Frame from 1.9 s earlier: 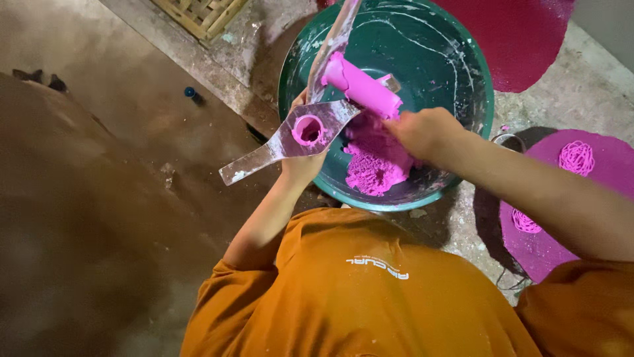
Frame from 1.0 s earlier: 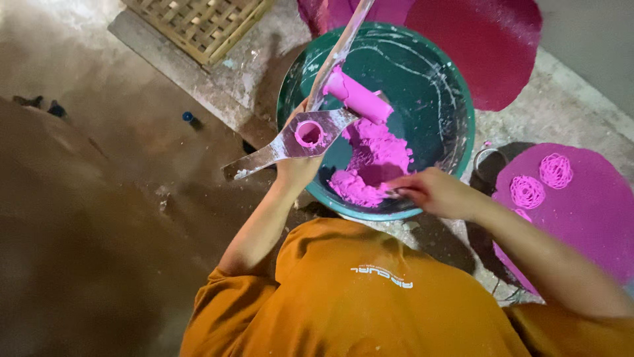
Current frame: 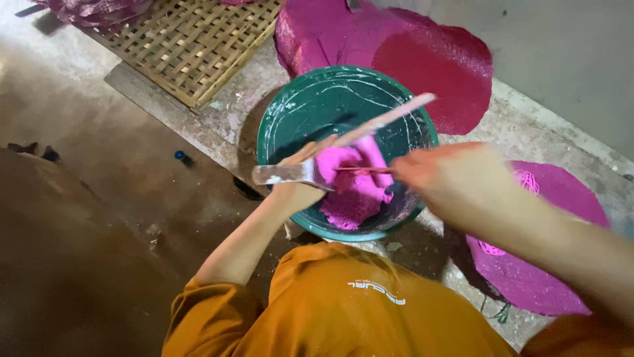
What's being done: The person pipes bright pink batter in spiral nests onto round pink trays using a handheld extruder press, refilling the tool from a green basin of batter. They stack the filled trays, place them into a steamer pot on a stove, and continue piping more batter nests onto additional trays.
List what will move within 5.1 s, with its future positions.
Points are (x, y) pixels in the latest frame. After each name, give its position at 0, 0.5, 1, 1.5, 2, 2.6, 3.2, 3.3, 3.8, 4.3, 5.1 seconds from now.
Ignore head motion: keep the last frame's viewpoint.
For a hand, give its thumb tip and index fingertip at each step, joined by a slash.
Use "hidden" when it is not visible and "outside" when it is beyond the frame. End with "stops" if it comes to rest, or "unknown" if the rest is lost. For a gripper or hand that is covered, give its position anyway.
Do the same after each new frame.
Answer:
wooden handheld extruder press: (335, 164) (327, 150) (315, 136) (322, 129) (293, 111) (512, 306) outside (615, 340) (576, 304) (582, 303) (591, 294)
metal spatula: (365, 170) (379, 158) (372, 125) (366, 135) (373, 196) (381, 219) stops
left hand: (334, 177)/(338, 145) (337, 164)/(330, 135) (333, 148)/(328, 119) (333, 140)/(321, 110) (310, 142)/(308, 135) (497, 319)/(509, 288) (609, 310)/outside (577, 248)/outside (535, 213)/(543, 217) (540, 209)/(551, 216) (523, 256)/(513, 241)
right hand: (410, 181)/(407, 174) (442, 169)/(429, 163) (416, 155)/(413, 141) (384, 170)/(376, 151) (388, 186)/(386, 162) (572, 353)/outside outside outside (607, 345)/outside (612, 340)/outside (620, 336)/(583, 344)

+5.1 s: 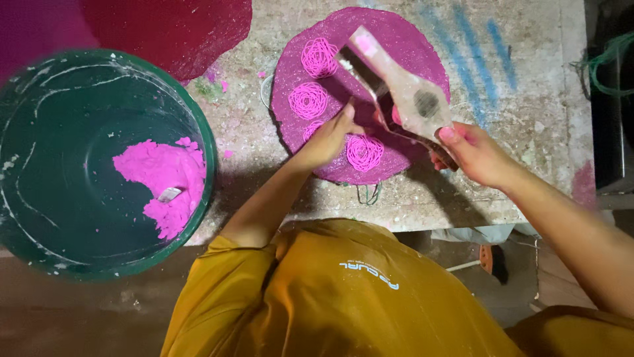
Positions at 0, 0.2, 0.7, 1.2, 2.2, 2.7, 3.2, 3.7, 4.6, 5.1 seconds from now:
wooden handheld extruder press: (414, 105) (418, 105) (375, 79) (365, 73) (400, 51) (379, 23) (373, 15) (389, 10) outside outside
left hand: (349, 110)/(347, 96) (345, 124)/(343, 93) (268, 12)/(296, 30) (265, 7)/(291, 27) (335, 79)/(329, 53) outside outside outside outside outside
right hand: (443, 130)/(433, 152) (452, 128)/(433, 151) (408, 95)/(410, 122) (398, 87)/(402, 115) (429, 66)/(424, 87) (412, 35)/(415, 66) (406, 24)/(412, 55) (420, 14)/(431, 45) outside/(437, 30) outside/(448, 18)

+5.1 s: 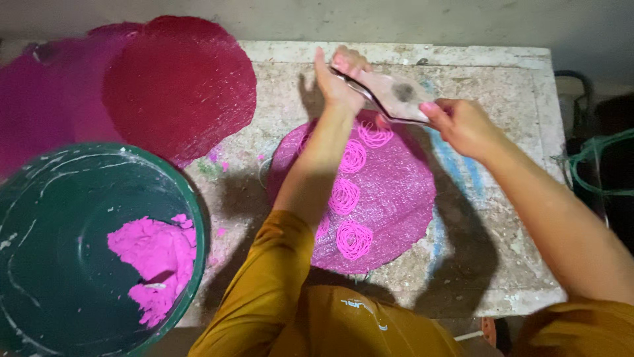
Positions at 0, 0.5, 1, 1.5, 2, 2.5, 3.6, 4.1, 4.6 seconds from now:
wooden handheld extruder press: (394, 97) (402, 95) (419, 87) (325, 173) outside (80, 304) (22, 298) (117, 278) (88, 268)
metal spatula: (155, 287) (155, 287) (155, 287) (155, 287) (155, 287) hidden (166, 280) (122, 282) (63, 286)
left hand: (316, 49)/(335, 68) (333, 50)/(353, 57) (367, 95)/(373, 96) (351, 204)/(374, 149) outside (61, 322)/(96, 291) (50, 288)/outside (129, 286)/(108, 257) (115, 275)/(86, 244)
right hand: (423, 108)/(431, 124) (432, 106)/(440, 127) (443, 105)/(446, 125) (389, 234)/(412, 203) outside (103, 238)/(73, 241) (189, 266)/(199, 254) (125, 297)/(110, 287) (99, 273)/(79, 272)

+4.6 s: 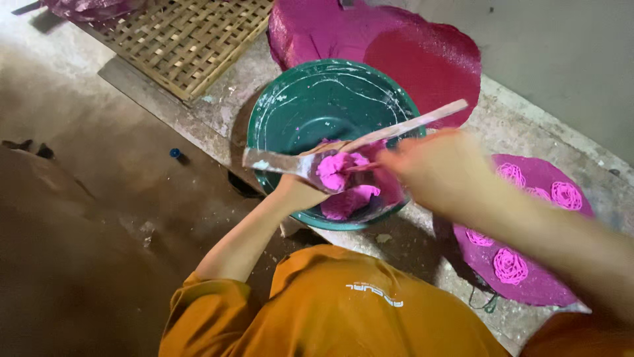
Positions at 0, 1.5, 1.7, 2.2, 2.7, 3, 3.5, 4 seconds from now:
wooden handheld extruder press: (335, 167) (311, 109) (271, 89) (463, 222) (527, 276) (602, 307) outside (574, 303)
metal spatula: (361, 168) (345, 156) (338, 159) (339, 189) stops
round pink mesh tray: (525, 228) (525, 228) (525, 228) (525, 228) (525, 228) (525, 228) (503, 226) (539, 239)
left hand: (346, 183)/(348, 150) (312, 126)/(280, 82) (291, 116)/(277, 94) (411, 244)/(417, 206) (488, 277)/(509, 252) (503, 258)/(499, 206) (433, 219)/(435, 200) (522, 192)/(542, 192)
right hand: (410, 176)/(394, 166) (370, 178)/(359, 158) (370, 180)/(360, 163) (561, 226)/(585, 162) (567, 327)/(605, 263) outside/(559, 308) outside outside/(548, 325)

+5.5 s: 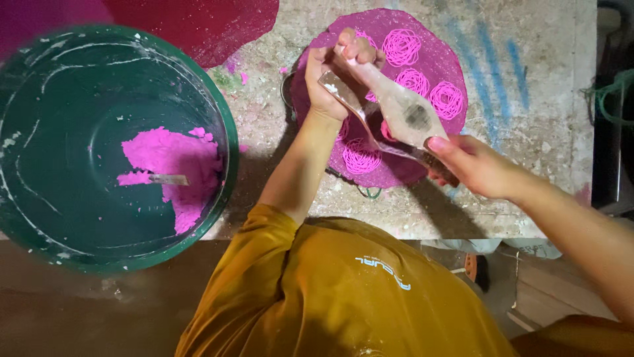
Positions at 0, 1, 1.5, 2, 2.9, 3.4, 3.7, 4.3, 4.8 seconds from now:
wooden handheld extruder press: (402, 121) (434, 139) (438, 113) (442, 102) (461, 143) (465, 132) (470, 122) (477, 114) (500, 110)
left hand: (320, 48)/(343, 49) (345, 46)/(391, 53) (356, 29)/(376, 46) (361, 16)/(384, 35) (390, 56)/(425, 56) (402, 38)/(417, 64) (407, 31)/(420, 56) (412, 49)/(435, 64) (408, 116)/(405, 97)
right hand: (437, 142)/(433, 173) (468, 152)/(437, 172) (464, 129)/(458, 165) (470, 119)/(462, 148) (495, 154)/(465, 183) (490, 149)/(480, 180) (498, 141)/(485, 162) (508, 134)/(500, 156) (516, 131)/(505, 149)

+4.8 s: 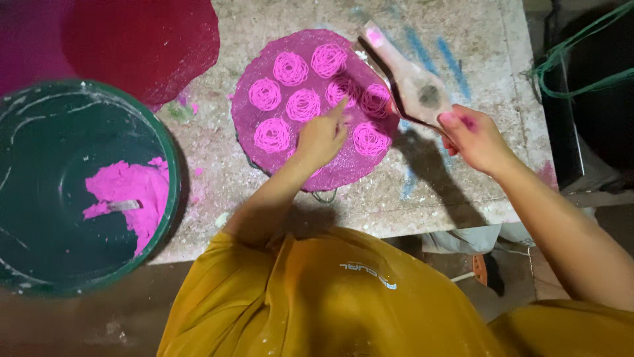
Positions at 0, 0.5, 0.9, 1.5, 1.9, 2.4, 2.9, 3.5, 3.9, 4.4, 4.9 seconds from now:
wooden handheld extruder press: (420, 97) (363, 136) (363, 138) (368, 128) (373, 127) (440, 138) (429, 151) (432, 161) stops
round red mesh tray: (141, 38) (141, 38) (141, 38) (141, 38) (141, 38) (141, 38) (141, 38) (141, 38) (136, 35) (293, 73) (311, 108)
left hand: (349, 117)/(347, 102) (274, 84)/(299, 103) (281, 91)/(302, 109) (291, 82)/(316, 90) (324, 116)/(339, 120) (289, 147)/(288, 122) (214, 108)/(204, 88) (197, 56)/(194, 58) (198, 65)/(191, 62) (311, 115)/(312, 107) (348, 164)/(344, 142)
right hand: (443, 115)/(442, 134) (394, 143)/(397, 153) (392, 144)/(400, 153) (397, 136)/(407, 152) (400, 139)/(409, 155) (442, 162)/(448, 169) (436, 174)/(457, 175) (478, 198)/(492, 197) (483, 196)/(496, 195) (469, 166)/(481, 158) (452, 182)/(477, 168)

